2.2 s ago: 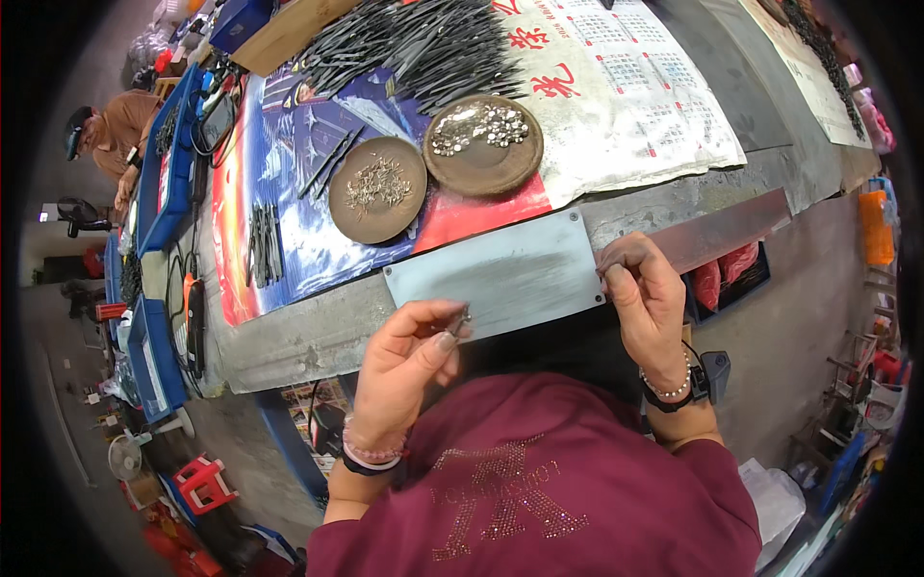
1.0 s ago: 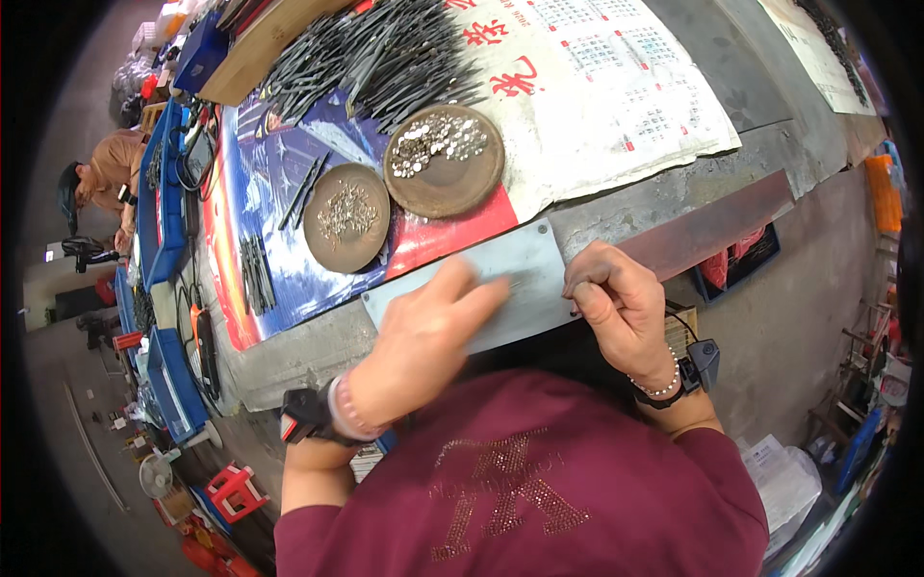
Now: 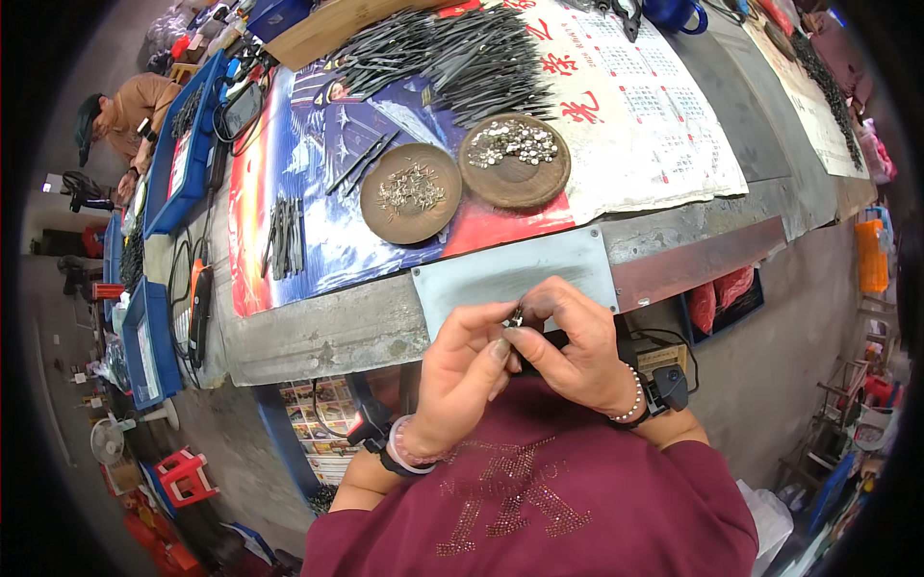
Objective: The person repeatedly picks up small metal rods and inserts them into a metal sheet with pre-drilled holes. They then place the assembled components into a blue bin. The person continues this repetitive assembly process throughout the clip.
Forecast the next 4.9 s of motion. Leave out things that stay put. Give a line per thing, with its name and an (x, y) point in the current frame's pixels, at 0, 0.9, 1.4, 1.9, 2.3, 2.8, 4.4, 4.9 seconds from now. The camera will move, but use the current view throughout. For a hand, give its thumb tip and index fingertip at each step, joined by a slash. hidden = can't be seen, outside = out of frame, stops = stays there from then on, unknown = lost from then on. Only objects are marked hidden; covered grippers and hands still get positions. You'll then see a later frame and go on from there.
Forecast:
dark metal rod (tweezer-like piece): (515, 316) (510, 335) (519, 341) (506, 321) (509, 348) (503, 342) (301, 207) hidden
left hand: (500, 349)/(508, 304) (500, 363)/(494, 328) (513, 367)/(507, 327) (496, 355)/(493, 307) (498, 376)/(500, 335) (491, 358)/(490, 308) (309, 205)/(300, 191) (346, 159)/(339, 157)
right hand: (512, 332)/(526, 318) (504, 344)/(514, 332) (537, 326)/(525, 324) (506, 333)/(510, 322) (492, 349)/(501, 337) (502, 347)/(506, 333) (639, 262)/(533, 260) (635, 221)/(536, 234)

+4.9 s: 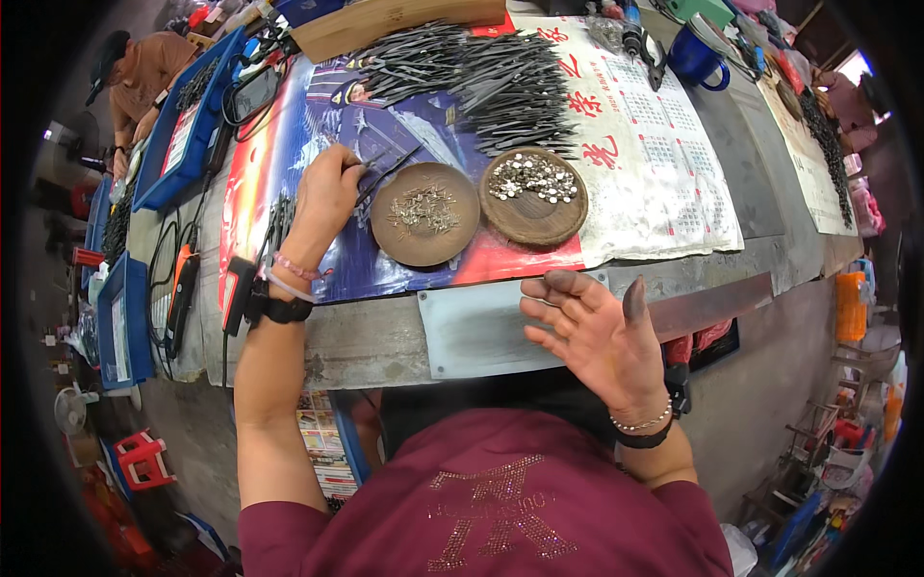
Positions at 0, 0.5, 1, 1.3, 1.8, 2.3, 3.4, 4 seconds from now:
dark metal rod (tweezer-like piece): (371, 163) (325, 264) (369, 350) (379, 354) (398, 373) (499, 421) hidden (487, 388)
left hand: (357, 165)/(350, 162) (329, 287)/(325, 256) (373, 374)/(384, 335) (385, 376)/(396, 335) (400, 383)/(412, 358) (489, 427)/(482, 410) (471, 399)/(470, 380) (470, 397)/(474, 382)
right hand: (647, 273)/(549, 273) (456, 231)/(459, 217) (441, 198)/(451, 188) (436, 185)/(442, 174) (431, 229)/(420, 224) (496, 398)/(480, 377) (491, 404)/(472, 386) (499, 400)/(500, 377)

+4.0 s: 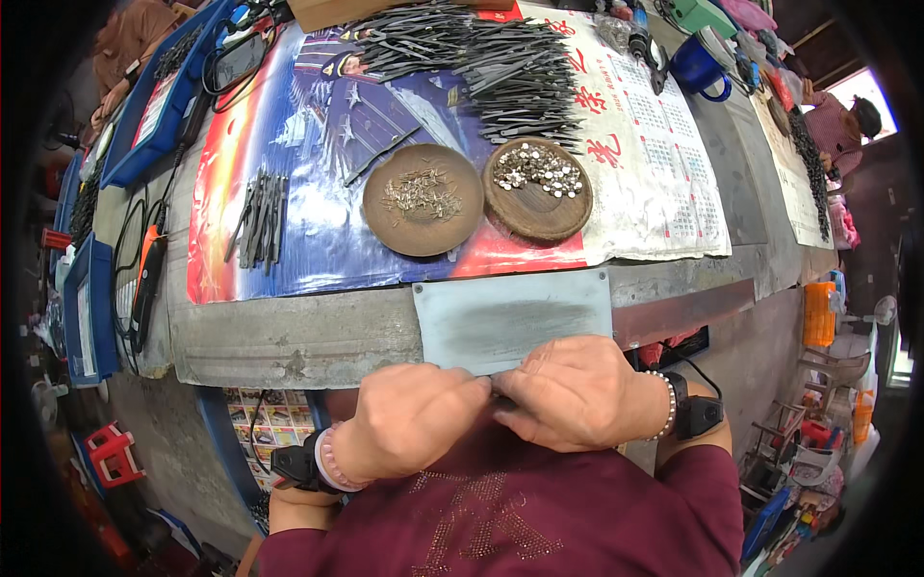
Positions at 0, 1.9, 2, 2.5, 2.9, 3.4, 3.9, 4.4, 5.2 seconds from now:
dark metal rod (tweezer-like piece): (494, 389) (463, 337) (461, 340) (477, 351) (491, 360) (511, 373) (505, 380) (525, 397) (508, 382)
left hand: (471, 398)/(481, 384) (452, 349)/(463, 332) (445, 354)/(457, 336) (421, 332)/(421, 304) (442, 344)/(431, 298) (494, 398)/(505, 369) (503, 405)/(503, 378) (511, 422)/(522, 401) (489, 408)/(491, 386)
right hand: (505, 402)/(509, 378) (555, 248)/(566, 235) (556, 248)/(560, 232) (436, 348)/(455, 330) (454, 358)/(477, 338) (505, 392)/(532, 380) (506, 384)/(514, 367) (491, 417)/(513, 407) (489, 391)/(548, 312)

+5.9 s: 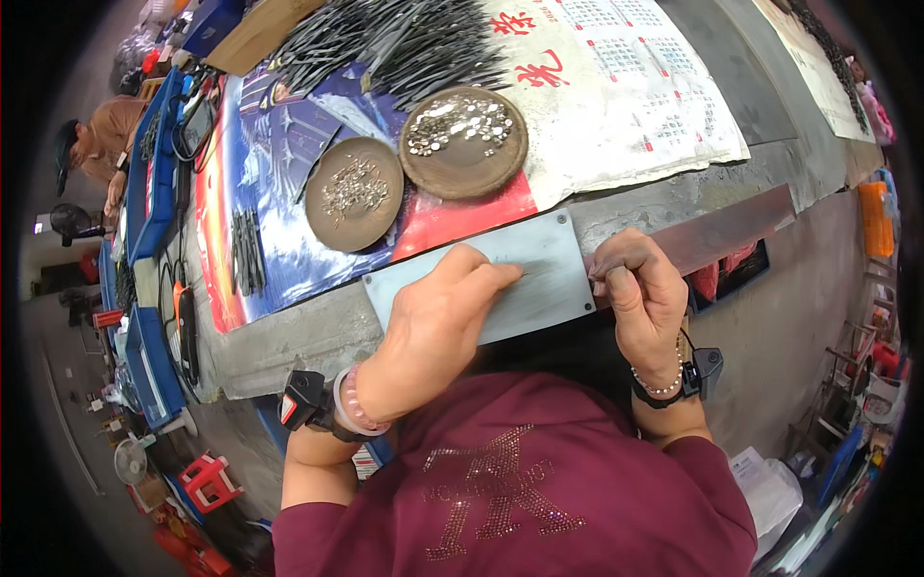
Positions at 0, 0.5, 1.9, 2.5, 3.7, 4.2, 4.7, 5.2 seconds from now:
dark metal rod (tweezer-like piece): hidden hidden (449, 342) (443, 354) (455, 342) (446, 342) (466, 365) (464, 338)
small silver round-head screw: hidden hidden (449, 345) (443, 352) (457, 346) (447, 346) (468, 368) (465, 350)
left hand: (488, 296)/(510, 272) (457, 310)/(495, 283) (442, 377)/(437, 330) (440, 379)/(426, 338) (454, 371)/(441, 334) (443, 371)/(430, 331) (463, 372)/(444, 316) (451, 376)/(442, 341)
right hand: (602, 267)/(603, 275) (612, 264)/(619, 264) (442, 357)/(459, 340) (437, 350)/(452, 342) (446, 355)/(457, 340) (454, 357)/(460, 343) (474, 347)/(472, 338) (452, 362)/(461, 344)

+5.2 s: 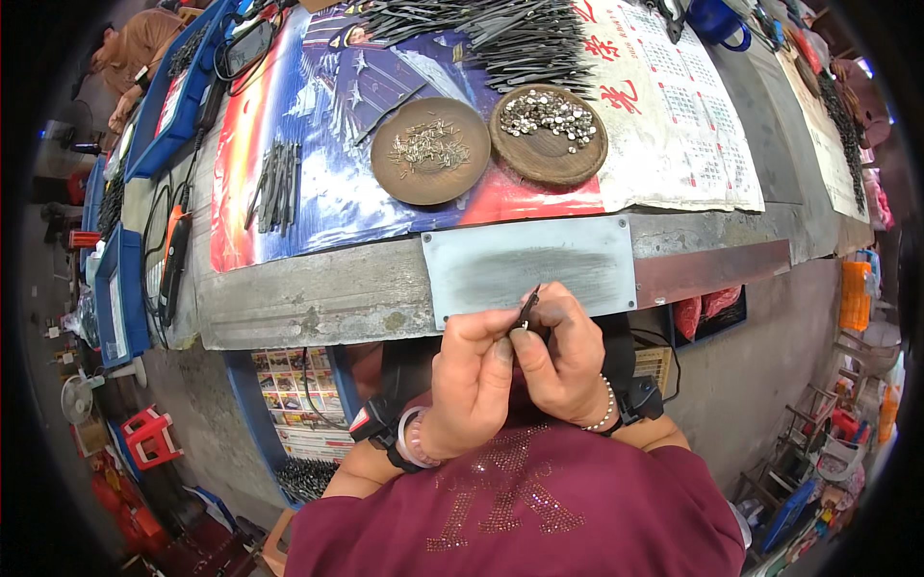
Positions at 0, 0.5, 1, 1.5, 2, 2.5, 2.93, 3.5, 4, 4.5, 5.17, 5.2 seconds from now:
dark metal rod (tweezer-like piece): (525, 312) (545, 333) (537, 341) (510, 314) hidden hidden hidden hidden hidden hidden hidden hidden
small bundle of dark metal rods: (276, 186) (276, 186) (276, 186) (276, 186) (276, 186) (276, 186) (288, 175) (278, 164) (280, 153) (273, 147) (237, 228) (240, 230)
small silver round-head screw: (524, 325) (532, 333) (540, 341) hidden hidden hidden hidden hidden hidden hidden hidden hidden
left hand: (504, 349)/(501, 313) (518, 354)/(530, 299) (522, 366)/(525, 321) (492, 341)/(502, 293) (338, 275)/(337, 230) (280, 172)/(257, 158) (314, 175)/(254, 151) (306, 168)/(283, 168) (303, 162)/(281, 155) (294, 157)/(277, 140) (278, 215)/(241, 189) (280, 217)/(244, 188)
right hand: (510, 334)/(522, 317) (556, 314)/(547, 318) (523, 341)/(534, 332) (502, 333)/(516, 320) (511, 300)/(493, 296) (507, 314)/(509, 307) (499, 325)/(504, 312) (498, 319)/(502, 308) (493, 315)/(499, 309) (485, 324)/(488, 318) (378, 364)/(378, 352) (378, 364)/(377, 353)

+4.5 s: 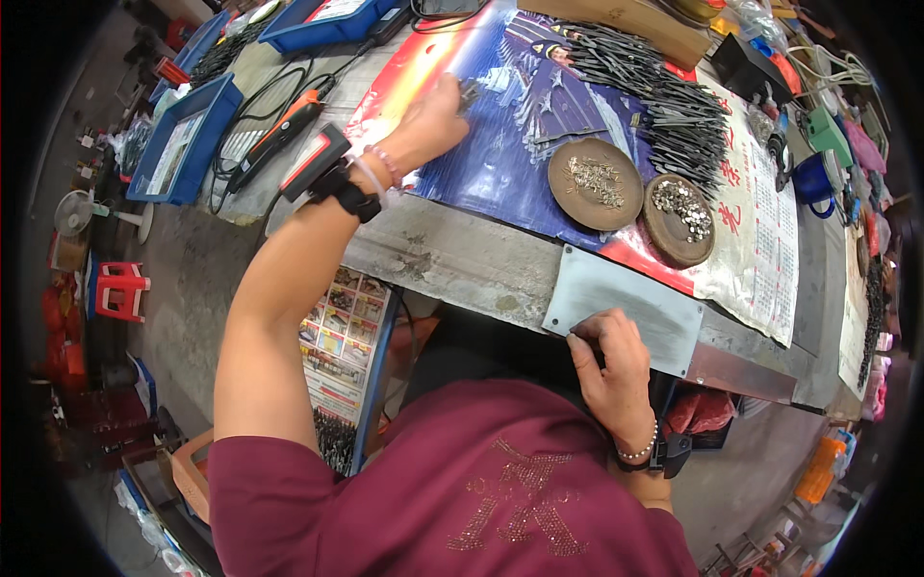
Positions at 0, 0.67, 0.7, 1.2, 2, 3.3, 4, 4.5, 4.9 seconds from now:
small bundle of dark metal rods: (458, 98) (414, 142) (416, 145) (472, 239) (200, 424) (297, 420) (295, 426) stops
left hand: (457, 118)/(448, 94) (436, 156)/(417, 112) (438, 159)/(421, 114) (514, 245)/(484, 194) (249, 405)/(246, 368) (309, 422)/(292, 417) (313, 433)/(290, 419) (314, 452)/(284, 431) (307, 448)/(297, 435)
right hand: (574, 341)/(581, 336) (473, 333)/(479, 322) (472, 333)/(477, 323) (566, 237)/(514, 227) (483, 280)/(439, 293) (302, 391)/(303, 389) (297, 416)/(291, 403) (304, 423)/(293, 405) (306, 427)/(294, 403)

